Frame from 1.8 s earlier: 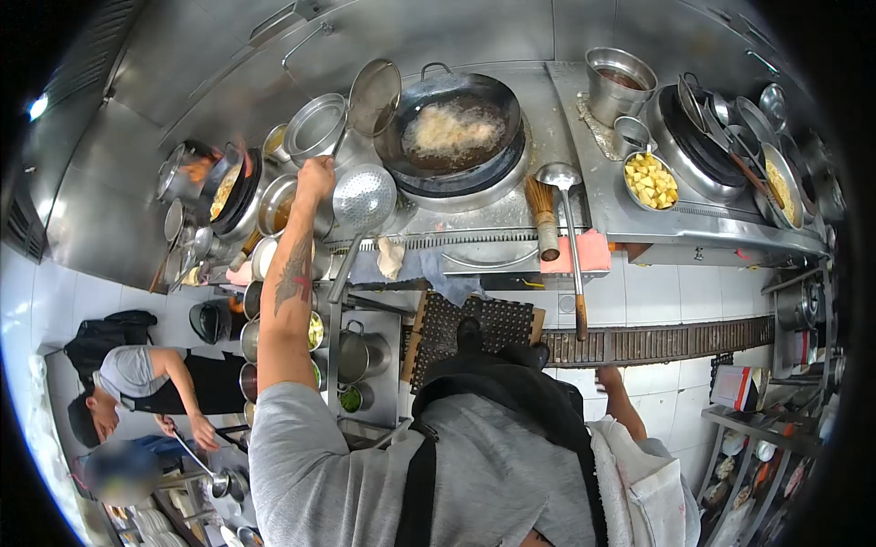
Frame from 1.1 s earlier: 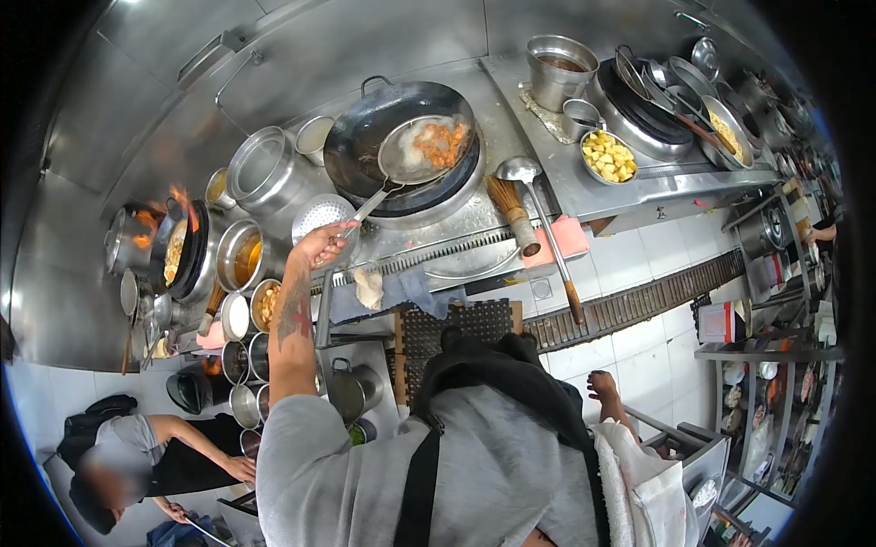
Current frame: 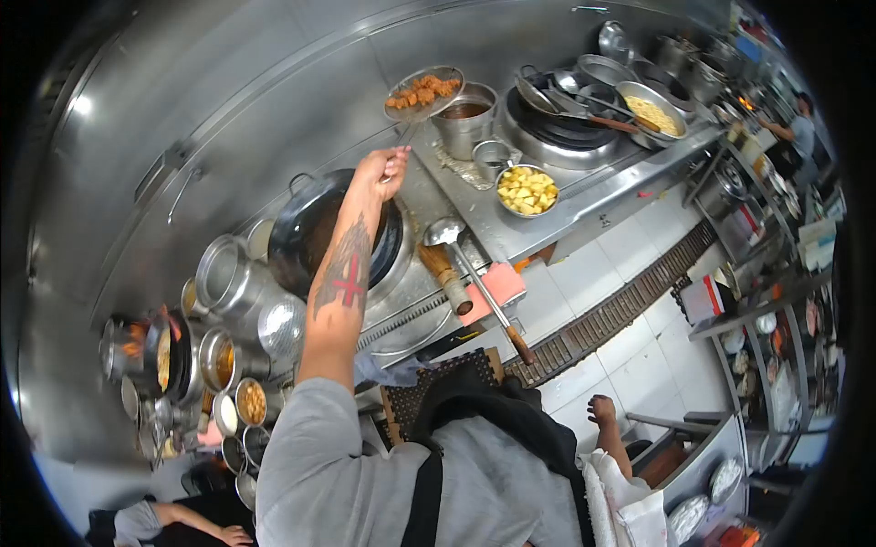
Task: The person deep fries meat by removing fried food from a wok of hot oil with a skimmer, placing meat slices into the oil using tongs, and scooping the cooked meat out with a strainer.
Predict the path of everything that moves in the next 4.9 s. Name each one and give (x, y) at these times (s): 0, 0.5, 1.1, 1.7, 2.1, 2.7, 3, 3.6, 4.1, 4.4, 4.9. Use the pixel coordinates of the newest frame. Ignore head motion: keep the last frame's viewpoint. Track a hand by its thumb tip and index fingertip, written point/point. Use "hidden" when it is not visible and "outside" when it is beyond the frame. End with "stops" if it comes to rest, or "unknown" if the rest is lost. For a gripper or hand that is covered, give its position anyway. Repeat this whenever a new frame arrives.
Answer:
round wire mesh strainer: (423, 94) (452, 74) (455, 85) (789, 388) outside hidden hidden outside (292, 220) (280, 244) (298, 214)
batch of golden-brown fried pieces: (423, 92) (451, 70) (452, 82) (792, 412) outside outside outside stops
left hand: (399, 152)/(406, 152) (440, 129)/(444, 129) (440, 130)/(446, 129) (686, 370)/(694, 374) outside outside outside (596, 498)/(591, 498) (276, 329)/(284, 322) (258, 320)/(265, 317) (270, 306)/(280, 304)
right hand: (584, 408)/(583, 403) (538, 492)/(535, 496) (538, 470)/(541, 465) (576, 534)/(587, 533) outside outside outside (536, 527)/(551, 519) (501, 466)/(518, 450) (477, 437)/(494, 421) (509, 405)/(521, 393)

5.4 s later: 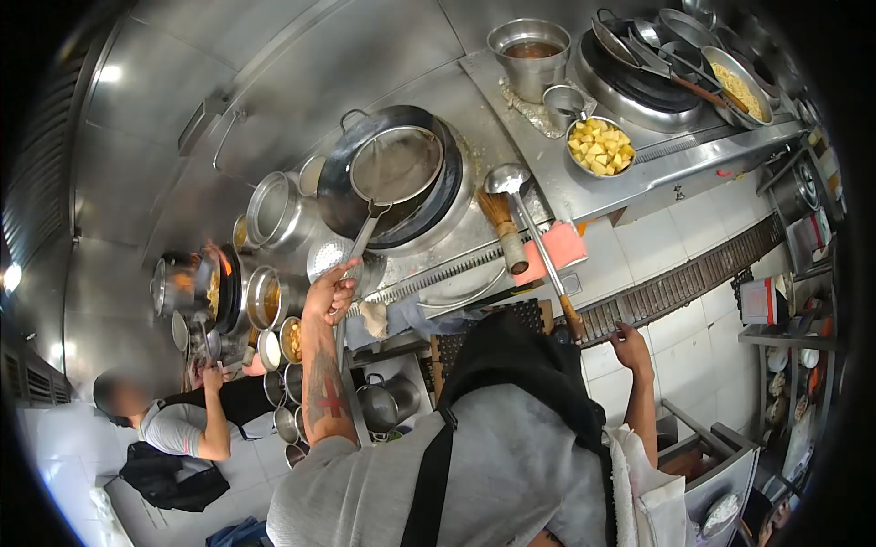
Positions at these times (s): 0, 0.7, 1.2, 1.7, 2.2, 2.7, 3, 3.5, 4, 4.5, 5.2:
round wire mesh strainer: (397, 165) (498, 15) (531, 31) stops
small steel bowl: hidden hidden hidden hidden outside outside (594, 419) (320, 254) (288, 259) (302, 252) (299, 271)
metal tongs: hidden hidden hidden hidden (612, 541) outside (643, 484) (346, 245) (345, 200) (314, 235) (339, 184)
batch of pink meat slices: hidden hidden hidden hidden outside outside (592, 408) (341, 237) (312, 254) (331, 240) (331, 260)
left hand: (344, 264)/(355, 258) (518, 80)/(521, 75) (571, 103)/(590, 115) (548, 150)/(558, 152) (566, 524)/(576, 519) (603, 529)/(607, 524) (585, 391)/(585, 391) (338, 252)/(344, 254) (304, 262)/(308, 265) (313, 253)/(318, 256) (310, 270)/(314, 278)
right hand: (609, 336)/(617, 325) (624, 354)/(632, 343) (601, 399)/(612, 393) (579, 395)/(590, 387) (599, 535)/(602, 532) outside (616, 506)/(624, 494) (370, 253)/(379, 240) (354, 197)/(361, 190) (330, 231)/(341, 215) (353, 184)/(364, 170)

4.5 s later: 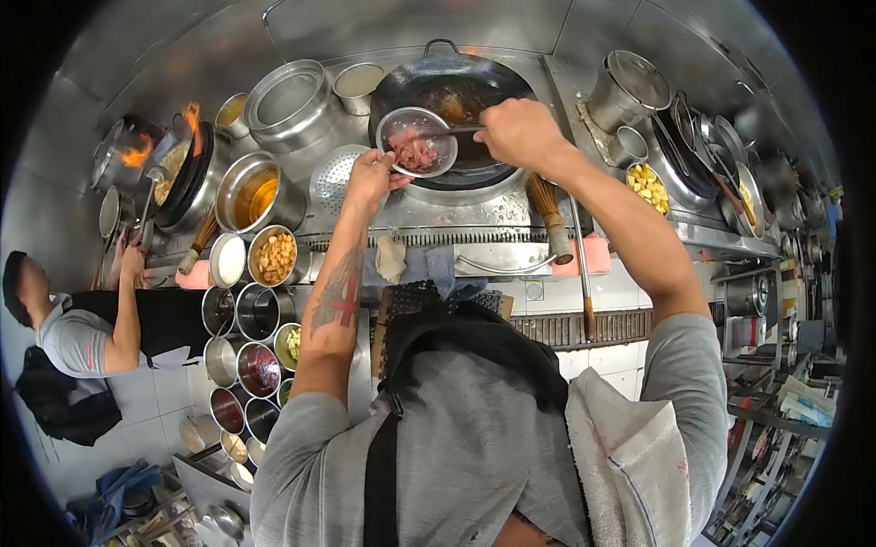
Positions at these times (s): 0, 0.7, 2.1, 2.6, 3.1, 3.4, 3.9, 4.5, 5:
small steel bowl: (416, 142) (402, 163) (416, 154) (401, 159) (431, 129) (404, 137) (354, 183) (472, 221) (633, 320)
metal tongs: (452, 131) (488, 97) (465, 154) (489, 112) (471, 150) (464, 139) (537, 113) (640, 153) hidden
batch of pink meat slices: (412, 149) (394, 171) (411, 159) (460, 112) stops
left hand: (391, 152)/(396, 159) (378, 170)/(379, 183) (386, 159)/(383, 173) (377, 167)/(376, 177) (399, 129)/(393, 141) (379, 141)/(373, 154) (322, 205)/(321, 217) (389, 237)/(386, 253) (557, 296)/(547, 302)
right hand: (484, 138)/(503, 130) (508, 108)/(524, 103) (496, 169)/(507, 161) (501, 113)/(515, 110) (499, 165)/(515, 156) (487, 160)/(500, 163) (545, 147)/(553, 158) (642, 153)/(639, 155) (569, 355)/(561, 350)

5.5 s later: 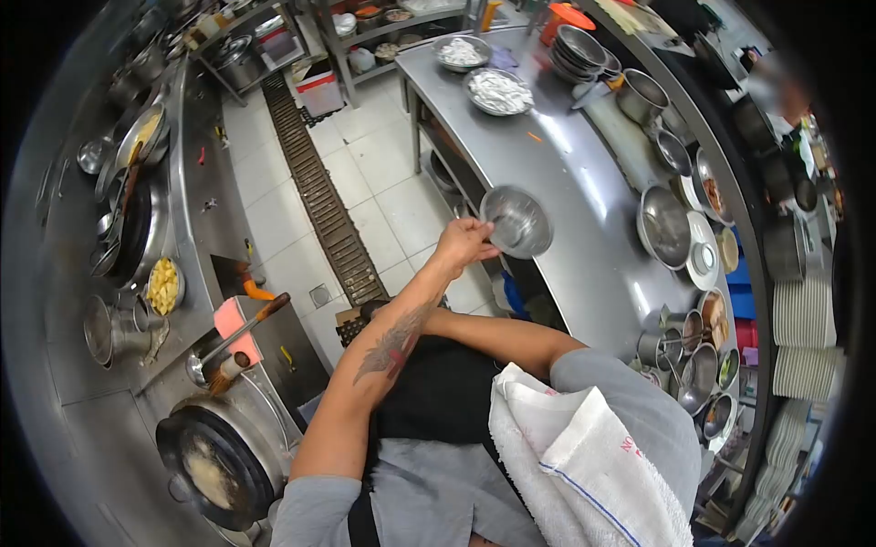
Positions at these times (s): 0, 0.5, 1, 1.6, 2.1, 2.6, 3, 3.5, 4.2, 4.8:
round wire mesh strainer: (99, 330) (99, 330) (99, 330) (97, 328) (117, 411) (200, 512) (206, 537) (194, 490) (212, 515) outside
long steel ladle with wooden grip: (233, 339) (233, 339) (233, 339) (233, 339) (233, 339) (233, 339) (233, 339) (233, 339) (217, 342) (179, 446)
blue-grey cloth: (317, 439) (317, 439) (330, 411) (310, 436) stops
left hand: (488, 229)/(484, 236) (309, 409)/(319, 409) (333, 424)/(335, 428) (96, 305)/(110, 295) (160, 435)/(158, 425) (244, 546)/(246, 543) outside (232, 531)/(236, 531) (258, 543)/(260, 543) outside
right hand: (378, 337)/(374, 330) (357, 395)/(351, 391) (311, 419)/(310, 419) (220, 290)/(217, 286) (236, 301)/(231, 300) (220, 358)/(215, 354) (239, 319)/(234, 313) (241, 317)/(236, 312) (254, 315)/(253, 308) (198, 418)/(195, 409)

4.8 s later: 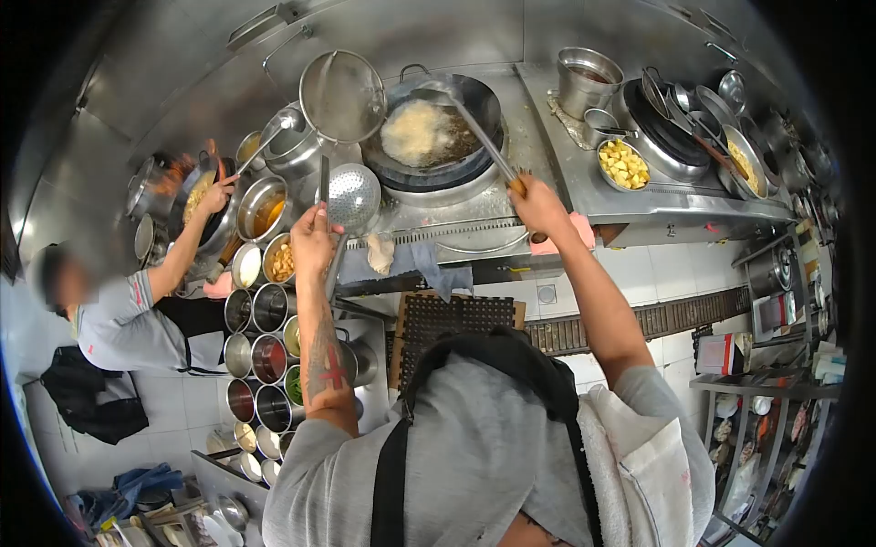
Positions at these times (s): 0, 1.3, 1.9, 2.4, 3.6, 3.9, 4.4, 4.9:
round wire mesh strainer: (342, 97) (378, 65) (430, 61) (372, 87) (366, 91) (364, 97) (448, 129) (425, 105)
long steel ladle with wooden grip: (475, 129) (483, 143) (576, 169) (567, 189) (564, 189) (556, 200) (573, 199) (570, 188)
batch of pink meat slices: (418, 133) (418, 133) (418, 133) (418, 133) (418, 133) (418, 133) (451, 127) (435, 99)
left hand: (324, 211)/(328, 204) (352, 192)/(353, 182) (390, 181)/(393, 175) (346, 188)/(345, 183) (324, 151)/(325, 152) (323, 143)/(327, 147) (396, 171)/(402, 172) (410, 162)/(415, 165)
right hand: (513, 194)/(520, 190) (523, 191)/(526, 188) (594, 233)/(597, 233) (580, 256)/(582, 255) (568, 269)/(570, 261) (566, 272)/(570, 264) (576, 281)/(580, 275) (572, 288)/(574, 279)

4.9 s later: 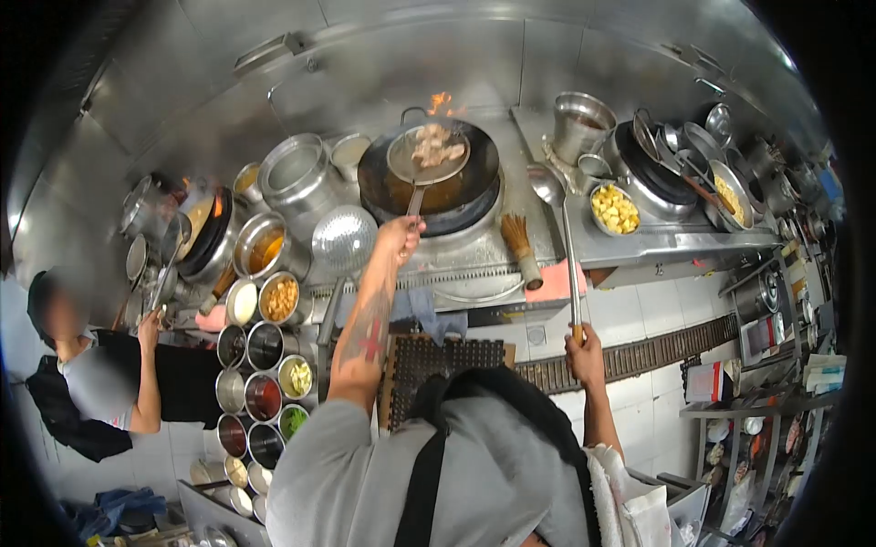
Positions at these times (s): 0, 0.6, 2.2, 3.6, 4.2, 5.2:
round wire mesh strainer: (427, 152) (428, 119) (581, 108) (581, 108) (581, 108) (441, 106)
long steel ladle with wooden grip: (567, 239) (516, 100) (714, 411) (561, 271) (542, 259) (542, 259)
batch of pink meat slices: (435, 145) (437, 115) (762, 393) hidden hidden hidden
left hand: (413, 211)/(418, 214) (404, 217)/(413, 217) (598, 149)/(611, 165) (536, 367)/(519, 374) (520, 343)/(521, 318) (434, 170)/(435, 170)
right hand: (567, 336)/(569, 327) (548, 203)/(556, 178) (696, 427)/(695, 426) (575, 349)/(582, 338) (571, 391)/(583, 382) (605, 377)/(607, 371)

